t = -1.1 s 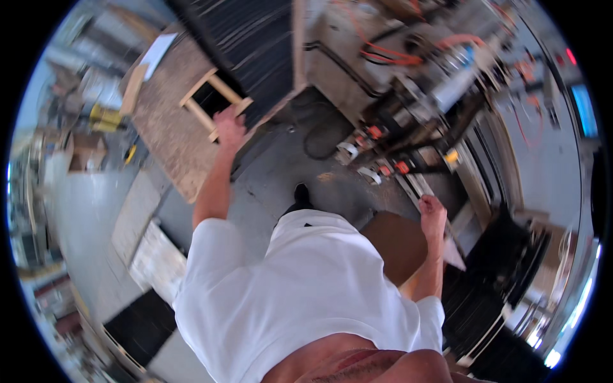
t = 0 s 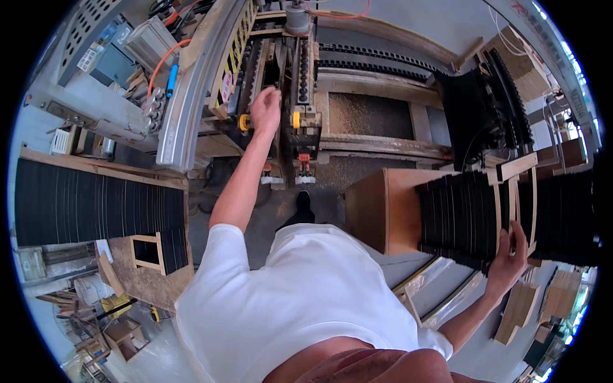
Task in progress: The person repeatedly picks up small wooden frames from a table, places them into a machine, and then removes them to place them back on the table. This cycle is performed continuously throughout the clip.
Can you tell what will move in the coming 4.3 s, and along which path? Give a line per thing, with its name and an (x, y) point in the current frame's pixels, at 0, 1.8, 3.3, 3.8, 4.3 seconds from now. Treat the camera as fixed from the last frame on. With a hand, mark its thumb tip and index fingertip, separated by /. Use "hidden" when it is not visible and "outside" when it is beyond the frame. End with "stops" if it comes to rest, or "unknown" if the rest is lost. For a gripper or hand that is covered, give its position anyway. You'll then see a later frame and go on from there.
small wooden frame: (278, 24) (265, 119) (243, 180) (244, 183) (226, 212)
small wooden frame: (519, 206) (269, 55) (272, 27) (267, 28) (272, 26)
left hand: (274, 92)/(273, 90) (260, 152)/(260, 145) (241, 203)/(244, 199) (243, 203)/(244, 201) (231, 228)/(231, 223)
right hand: (505, 233)/(512, 221) (272, 68)/(267, 60) (270, 35)/(267, 35) (265, 34)/(262, 35) (270, 32)/(267, 30)

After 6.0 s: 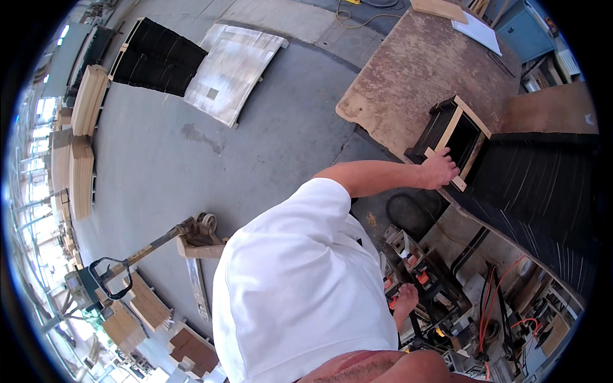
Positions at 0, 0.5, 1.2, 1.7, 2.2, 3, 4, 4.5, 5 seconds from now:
small wooden frame: (458, 142) (463, 149) (463, 165) stops
small wooden frame: hidden hidden (460, 370) (460, 370) (463, 358) (444, 362) (417, 335) (419, 324) (418, 325)
small wooden frame: hidden hidden outside outside outside (444, 363) (451, 356) (453, 357) (466, 358)
left hand: (446, 183)/(452, 172) (447, 184)/(458, 173) (405, 319)/(410, 317) (449, 355)/(448, 350) (465, 350)/(465, 345) (438, 349)/(440, 348) (405, 299)/(409, 298) (408, 292)/(410, 287) (409, 294)/(409, 289)
right hand: (403, 287)/(405, 285) (391, 307)/(394, 306) outside outside outside (429, 359)/(433, 362) (445, 350)/(450, 351) (449, 352)/(453, 353) (465, 351)/(467, 350)

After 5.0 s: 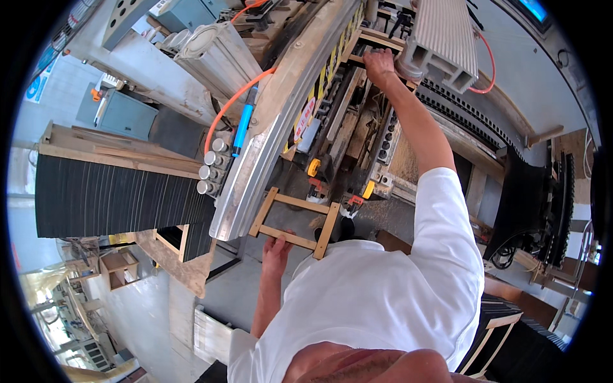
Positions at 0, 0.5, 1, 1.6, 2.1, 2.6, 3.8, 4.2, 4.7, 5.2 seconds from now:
small wooden frame: (295, 223) (297, 223) (300, 227) (304, 216) (296, 227) (284, 243) (172, 255) (168, 237) (162, 242) (169, 239)
small wooden frame: (379, 55) (379, 50) (373, 53) (367, 49) (380, 48) (374, 48) (383, 56) stops
left hand: (282, 237)/(284, 232) (286, 236)/(290, 233) (283, 239)/(287, 235) (287, 228)/(289, 226) (288, 236)/(290, 233) (285, 250)/(284, 246) (168, 263)/(169, 258) (173, 232)/(168, 238) (193, 235)/(186, 232) (189, 231)/(180, 227)
right hand: (371, 65)/(368, 62) (371, 59)/(366, 58) (359, 65)/(359, 59) (364, 54)/(362, 54) (374, 56)/(369, 51) (374, 55)/(370, 52) (360, 118)/(359, 110) (329, 238)/(331, 233) (337, 253)/(339, 249) (375, 285)/(377, 278)

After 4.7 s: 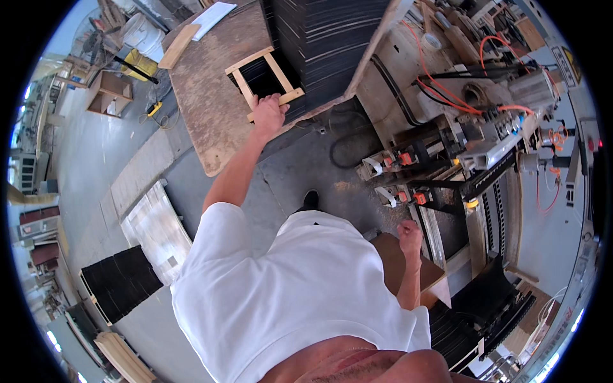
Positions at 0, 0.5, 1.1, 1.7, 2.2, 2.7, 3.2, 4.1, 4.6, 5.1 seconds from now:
small wooden frame: (263, 82) (277, 87) stops
small wooden frame: (516, 140) (516, 140) (516, 140) (515, 135) (503, 151) (495, 159) (460, 190) (404, 175) (402, 178) (399, 180)
small wooden frame: (458, 363) (458, 363) (457, 363) (501, 306) (516, 210) (501, 162) (503, 146) (513, 134) stops
left hand: (286, 106)/(279, 97) (282, 98)/(272, 88) (436, 188)/(438, 179) (507, 133)/(497, 136) (491, 151)/(488, 153) (483, 160)/(482, 159) (436, 193)/(437, 185) (380, 173)/(380, 170) (383, 179)/(384, 177) (385, 182)/(383, 179)
right hand: (400, 227)/(402, 225) (436, 269)/(442, 265) (447, 366)/(451, 367) (481, 324)/(488, 322) (507, 227)/(511, 224) (492, 178)/(496, 176) (495, 157)/(498, 153) (510, 140)/(508, 137) (509, 137)/(508, 134) (509, 134)/(508, 131)

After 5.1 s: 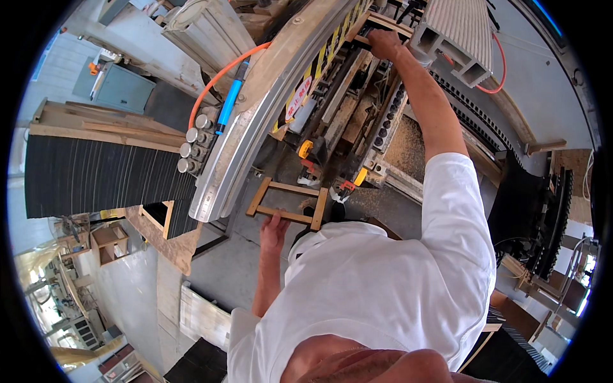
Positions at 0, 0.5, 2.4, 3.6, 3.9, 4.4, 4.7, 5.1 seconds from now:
small wooden frame: (287, 203) (288, 209) (153, 216) stops
small wooden frame: (381, 34) (381, 31) hidden (396, 49) (396, 49) (389, 41) (387, 44) (382, 44)
small wooden frame: (481, 345) (481, 345) (481, 345) (481, 333) (477, 309) (456, 255) (450, 194) (431, 145)
left hand: (276, 214)/(279, 210) (280, 215)/(282, 211) (165, 216)/(159, 213) (332, 164)/(336, 161) (361, 95)/(364, 98) (379, 46)/(379, 54) (380, 62)/(382, 62) (377, 52)/(379, 58)
right hand: (376, 44)/(374, 41) (376, 43)/(371, 40) (328, 236)/(330, 227) (450, 361)/(459, 360) (440, 350)/(448, 352) (431, 300)/(440, 298) (438, 235)/(446, 228) (425, 183)/(429, 174)

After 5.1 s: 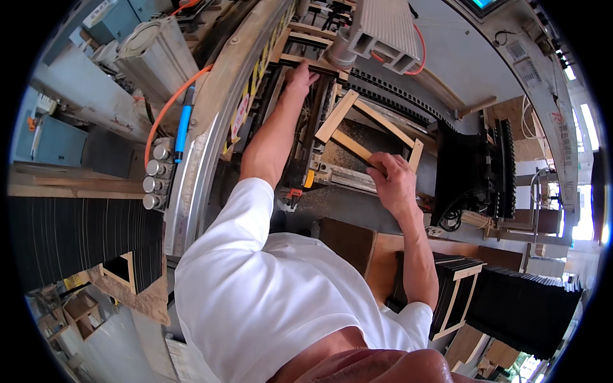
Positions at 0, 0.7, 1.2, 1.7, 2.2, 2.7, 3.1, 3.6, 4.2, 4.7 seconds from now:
small wooden frame: (310, 53) (295, 99) (282, 200) (228, 242) (223, 235) (237, 222) (232, 235) (212, 259) (126, 296) (111, 268)
small wooden frame: (370, 135) (310, 88) (305, 71) (312, 52) (313, 44) (311, 44) (309, 44) (307, 42) (309, 48) hidden
left hand: (305, 61)/(306, 67) (291, 109)/(296, 106) (257, 215)/(262, 204) (217, 250)/(222, 242) (211, 248)/(214, 243) (223, 236)/(226, 233) (225, 243)/(229, 239) (212, 260)/(215, 255) (128, 306)/(129, 298) (112, 263)/(113, 267)
right hand: (373, 169)/(375, 159) (317, 114)/(316, 105) (309, 90)/(306, 85) (313, 70)/(312, 64) (312, 55)/(309, 54) (310, 55)/(304, 50) (309, 53)/(305, 49) (313, 54)/(306, 43) (310, 47)/(315, 38) (278, 205)/(279, 200)

